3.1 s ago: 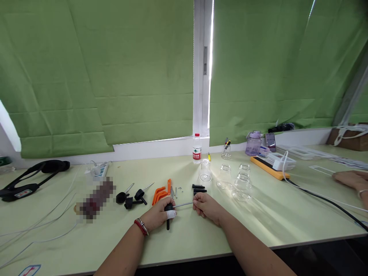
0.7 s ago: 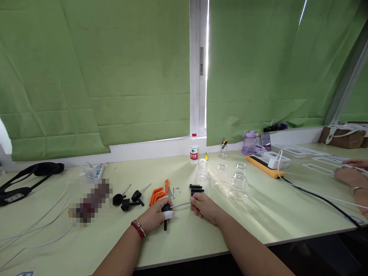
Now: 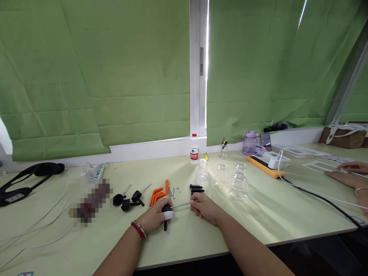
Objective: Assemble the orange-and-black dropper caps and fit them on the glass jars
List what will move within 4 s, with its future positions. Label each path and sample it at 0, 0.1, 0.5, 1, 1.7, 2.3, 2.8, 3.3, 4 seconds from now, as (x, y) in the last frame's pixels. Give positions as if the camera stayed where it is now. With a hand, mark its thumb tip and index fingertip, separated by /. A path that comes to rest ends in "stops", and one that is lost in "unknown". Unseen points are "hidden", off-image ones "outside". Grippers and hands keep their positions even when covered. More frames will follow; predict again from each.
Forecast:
black cap with metal tube: (166, 209) (166, 209) (166, 209) (137, 186) hidden hidden hidden hidden (131, 199)
left hand: (175, 214)/(173, 210) (175, 214)/(173, 210) (175, 214)/(173, 211) (142, 185)/(139, 187) (145, 190)/(146, 189) (145, 192)/(143, 191) (145, 191)/(142, 191) (147, 190)/(143, 189) (155, 187)/(158, 186)
right hand: (190, 202)/(192, 204) (190, 202)/(192, 205) (190, 199)/(193, 207) (191, 195)/(193, 208) (191, 195)/(193, 208) (191, 196)/(193, 208) (191, 196)/(193, 208) (190, 197)/(193, 209) (200, 200)/(197, 199)

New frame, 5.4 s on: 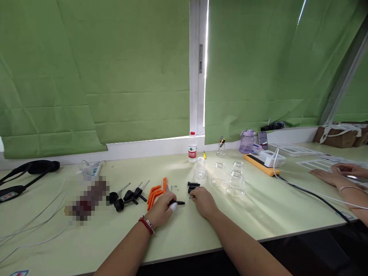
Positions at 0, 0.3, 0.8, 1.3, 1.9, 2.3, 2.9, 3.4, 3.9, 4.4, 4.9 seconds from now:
left hand: (175, 204)/(176, 204) (176, 203)/(175, 199) (179, 206)/(174, 203) (181, 211)/(178, 209) (181, 212)/(180, 204) (180, 210)/(181, 198) (181, 211)/(180, 209) stops
right hand: (195, 198)/(189, 197) (190, 200)/(182, 200) (191, 199)/(184, 198) (193, 199)/(188, 197) (192, 199)/(188, 198) (193, 200)/(188, 198) (192, 199)/(188, 198) (192, 199)/(188, 198) (197, 197)/(189, 194) (192, 201)/(189, 204) (188, 195)/(186, 198)

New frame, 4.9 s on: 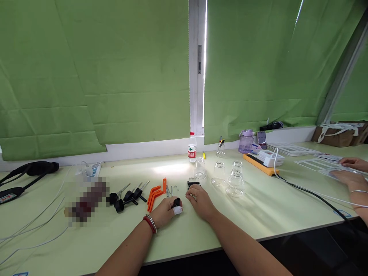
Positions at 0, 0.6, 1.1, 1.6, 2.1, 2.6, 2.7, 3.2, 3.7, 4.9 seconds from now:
black plastic spout piece: (177, 202) (178, 202) (179, 203) (178, 202) (178, 202) (179, 202) (179, 202) (176, 202) (176, 209) (189, 197)
left hand: (184, 210)/(180, 211) (183, 210)/(180, 211) (183, 210)/(180, 211) (183, 209)/(180, 211) (184, 209)/(179, 211) (182, 209)/(182, 210) (183, 209)/(182, 210) (184, 207)/(182, 200) (178, 201)/(177, 203) (164, 197)/(167, 198)
right hand: (188, 195)/(186, 198) (183, 197)/(180, 201) (184, 197)/(180, 201) (194, 200)/(190, 198) (191, 197)/(184, 192) (184, 198)/(179, 193) (184, 198)/(179, 195) (183, 202)/(177, 200) (182, 206)/(172, 200) (193, 198)/(187, 197)

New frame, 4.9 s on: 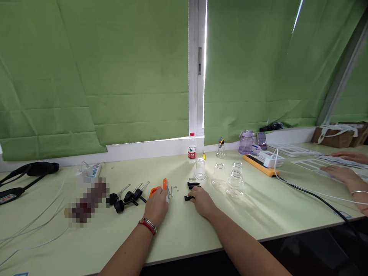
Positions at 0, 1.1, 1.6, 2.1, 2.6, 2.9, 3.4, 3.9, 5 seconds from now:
black plastic spout piece: (189, 198) (177, 207) stops
left hand: (164, 198)/(167, 199) (180, 202)/(180, 206) (181, 206)/(182, 206) (181, 205)/(183, 206) (181, 208)/(184, 205) (181, 210)/(183, 200) (181, 211)/(183, 207) stops
right hand: (193, 199)/(187, 197) (196, 194)/(190, 193) (187, 205)/(179, 204) (189, 202)/(181, 201) (193, 202)/(189, 199) (193, 202)/(189, 200) (193, 202)/(188, 201) (194, 202)/(188, 201) (196, 194)/(189, 188)

